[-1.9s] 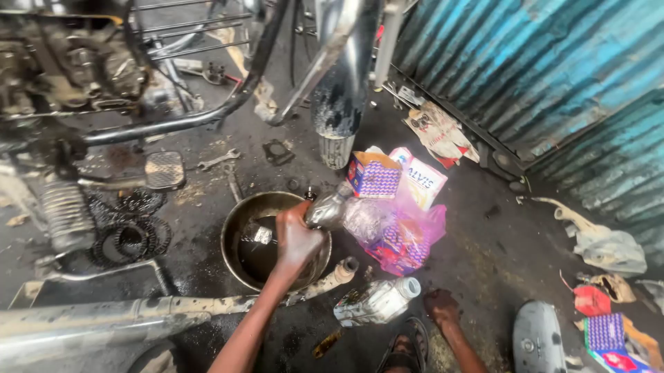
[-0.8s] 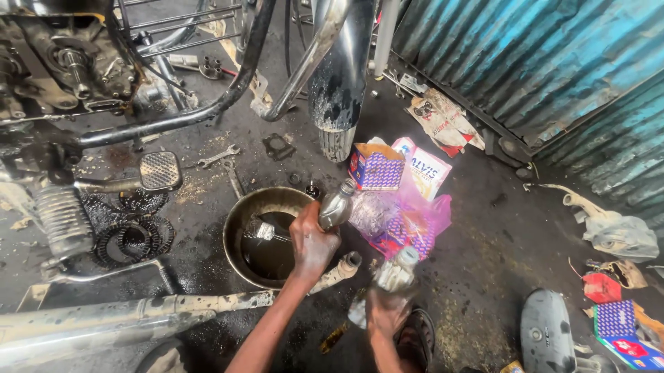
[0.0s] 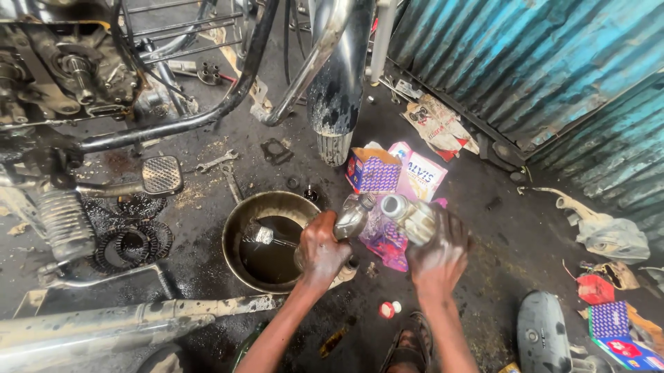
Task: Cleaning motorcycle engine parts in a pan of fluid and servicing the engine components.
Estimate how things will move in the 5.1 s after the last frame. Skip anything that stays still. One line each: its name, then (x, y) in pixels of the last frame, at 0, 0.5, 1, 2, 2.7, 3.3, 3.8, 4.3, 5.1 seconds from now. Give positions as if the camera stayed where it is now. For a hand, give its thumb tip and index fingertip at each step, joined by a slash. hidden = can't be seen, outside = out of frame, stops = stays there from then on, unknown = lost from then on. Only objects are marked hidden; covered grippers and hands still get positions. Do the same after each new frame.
grey engine oil bottle: (427, 225) (441, 195) (445, 183) (446, 173) (446, 168) (443, 164) (423, 161) (408, 148) (406, 232)
left hand: (337, 239)/(337, 224) (337, 237)/(338, 223) (338, 238)/(337, 224) (337, 233)/(336, 218) (338, 229)/(336, 215) (338, 229)/(336, 215) (337, 227)/(334, 215) (340, 229)/(335, 217) (331, 229)/(327, 212)
right hand: (423, 233)/(434, 205) (430, 223)/(432, 182) (429, 215)/(426, 170) (432, 206)/(430, 161) (433, 205)/(432, 157) (435, 200)/(433, 152) (438, 191)/(430, 149) (430, 183)/(420, 144) (425, 237)/(453, 228)

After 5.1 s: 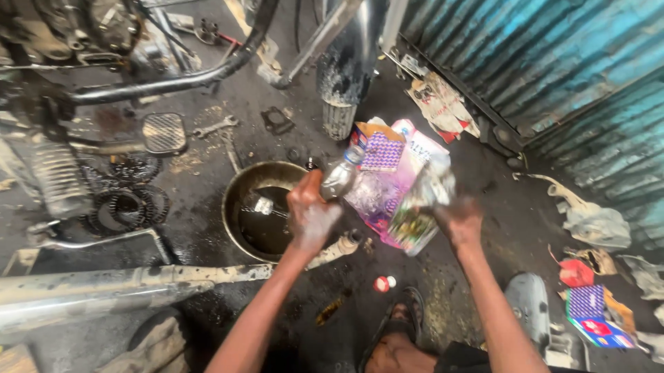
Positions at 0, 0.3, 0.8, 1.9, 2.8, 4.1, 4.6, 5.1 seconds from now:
clear plastic bottle of dark fluid: (323, 197) (314, 192) (303, 183) (328, 184) (346, 211) (420, 224) (429, 259) (421, 262)
grey engine oil bottle: (423, 205) (445, 249) (465, 228) stops
left hand: (327, 198)/(323, 179) (317, 190)/(315, 172) (311, 177)/(306, 166) (349, 182)/(352, 162) (353, 209)/(362, 199) (327, 201)/(331, 179) (287, 216)/(288, 213) (277, 219)/(284, 211)
right hand: (419, 209)/(448, 201) (442, 246)/(469, 224) (384, 287)/(386, 270) (381, 146)/(378, 123) (405, 197)/(397, 183) (483, 209)/(477, 210) (447, 234)/(454, 237) (451, 219)/(460, 219)

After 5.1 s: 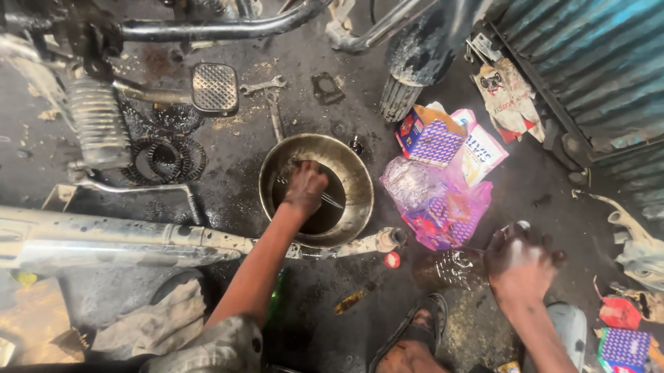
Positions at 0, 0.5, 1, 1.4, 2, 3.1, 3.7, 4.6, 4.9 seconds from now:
handful of small metal engine parts: hidden hidden hidden hidden hidden hidden hidden (335, 177) (317, 168)
left hand: (310, 191)/(319, 185) (307, 188)/(313, 185) (305, 145)/(311, 135) (305, 147)/(308, 142) (305, 155)/(301, 141) (306, 155)/(299, 141) (314, 162)/(315, 158) (317, 155)/(340, 152) (312, 150)/(322, 141)
right hand: (502, 233)/(511, 234) (322, 225)/(326, 221) (292, 201)/(305, 181) (310, 213)/(312, 191) (343, 238)/(333, 228) (359, 217)/(353, 207) (358, 210)/(352, 200) (358, 173)/(355, 159) (368, 202)/(374, 200)

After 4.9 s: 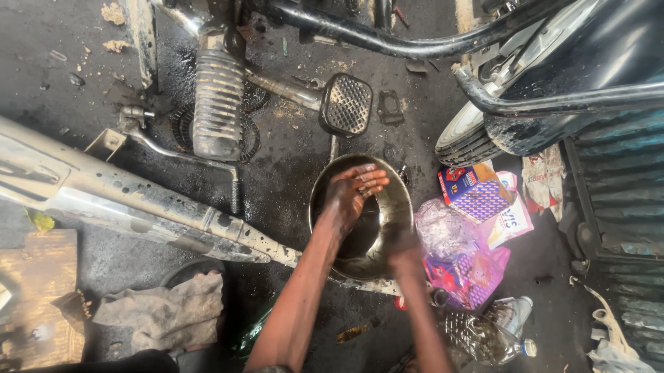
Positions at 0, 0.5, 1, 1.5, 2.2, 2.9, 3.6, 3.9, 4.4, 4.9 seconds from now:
handful of small metal engine parts: (360, 193) (355, 186) (346, 183) (341, 181) (338, 183) (335, 180) stops
left hand: (361, 172)/(374, 167) (337, 159)/(364, 157) (327, 153)/(351, 153) (327, 153)/(353, 152) (325, 152)/(350, 152) (326, 151)/(348, 152) (313, 152)/(339, 151) (317, 152)/(342, 152) stops
right hand: (388, 237)/(393, 236) (321, 226)/(341, 201) (334, 230)/(335, 212) (358, 284)/(341, 257) (376, 272)/(367, 260) (338, 255)/(329, 243) (325, 217)/(328, 211) (332, 227)/(334, 227) (332, 255)/(331, 247) (357, 277)/(343, 250)

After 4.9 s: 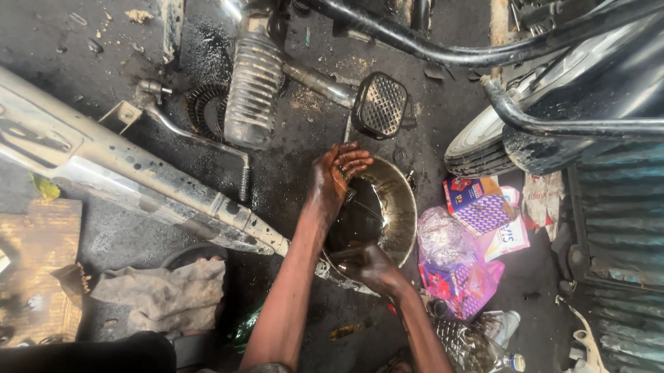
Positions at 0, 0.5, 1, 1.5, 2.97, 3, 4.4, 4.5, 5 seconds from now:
handful of small metal engine parts: (342, 172) (345, 172) (357, 176) (372, 188) (370, 181) (370, 180) (371, 177) (375, 175) (396, 178)
left hand: (334, 141)/(357, 145) (336, 141)/(358, 144) (353, 145)/(374, 150) (367, 154)/(391, 165) (345, 147)/(387, 153) (345, 148)/(387, 153) (336, 139)/(385, 144) (340, 136)/(391, 142) (358, 137)/(421, 138)
right hand: (356, 272)/(344, 244) (372, 269)/(373, 245) (385, 238)/(382, 236) (389, 202)/(388, 192) (340, 245)/(333, 236) (339, 248)/(331, 240) (326, 230)/(328, 217) (323, 224)/(325, 210) (328, 225)/(337, 204)

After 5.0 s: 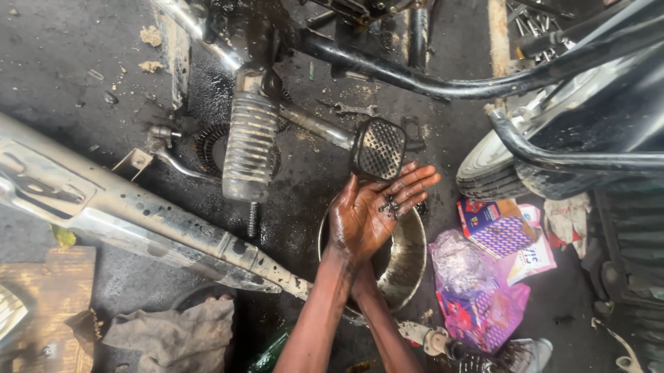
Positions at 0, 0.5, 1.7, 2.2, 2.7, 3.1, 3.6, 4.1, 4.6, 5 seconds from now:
clear plastic bottle of dark fluid: (483, 364) (483, 364) (483, 364) (483, 364) (483, 364) (483, 364) (491, 372) (575, 355) (596, 299) (600, 301)
small white bottle cap: outside outside outside outside outside outside outside (497, 277) (464, 241) (468, 241)
handful of small metal engine parts: (389, 206) (370, 204) hidden hidden (417, 224) (425, 226) (426, 226) (430, 227) (429, 224) (420, 227)
left hand: (349, 167)/(414, 166) (363, 173)/(388, 175) (375, 184)/(385, 176) (390, 198)/(407, 190) (423, 195)/(442, 185) (437, 222)/(447, 185) (419, 185)/(448, 179) (425, 201)/(458, 183) (447, 231)/(453, 186) (409, 188)/(451, 187)
right hand: (331, 250)/(341, 227) (349, 289)/(346, 275) (388, 344)/(372, 326) (382, 371)/(380, 360) outside/(407, 371) outside outside (550, 351)/(576, 321) (537, 302)/(543, 271) (542, 306)/(547, 275)

